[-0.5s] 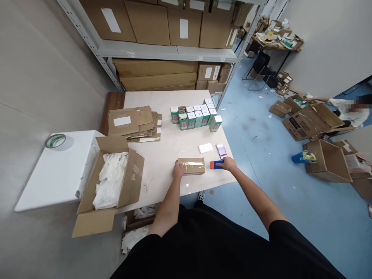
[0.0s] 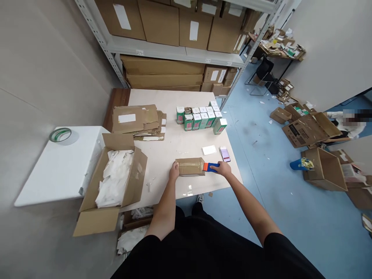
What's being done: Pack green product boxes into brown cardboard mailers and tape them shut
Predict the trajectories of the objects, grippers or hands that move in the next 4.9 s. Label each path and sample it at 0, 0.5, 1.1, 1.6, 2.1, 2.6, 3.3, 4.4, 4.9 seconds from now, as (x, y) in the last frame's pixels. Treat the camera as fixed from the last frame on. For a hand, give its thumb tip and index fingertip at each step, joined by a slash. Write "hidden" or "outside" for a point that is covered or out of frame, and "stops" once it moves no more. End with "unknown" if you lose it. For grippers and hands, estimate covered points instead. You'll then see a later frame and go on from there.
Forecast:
small brown cardboard mailer box: (190, 167) (177, 166) (180, 166) (179, 165) (177, 166) (176, 165) (182, 164) (178, 149) (178, 149)
blue and orange tape dispenser: (211, 167) (180, 163) (187, 161) (200, 160) (202, 164) (211, 169) stops
left hand: (177, 163)/(177, 161) (167, 157)/(165, 153) (169, 162)/(167, 157) (169, 161)/(166, 157) (168, 161)/(165, 157) (168, 161)/(165, 157) (172, 163)/(171, 158) (199, 151)/(197, 147) (203, 151)/(202, 151)
right hand: (210, 167)/(217, 168) (178, 164)/(186, 162) (187, 163)/(195, 159) (199, 161)/(207, 159) (202, 164)/(205, 163) (211, 171)/(212, 170) unknown

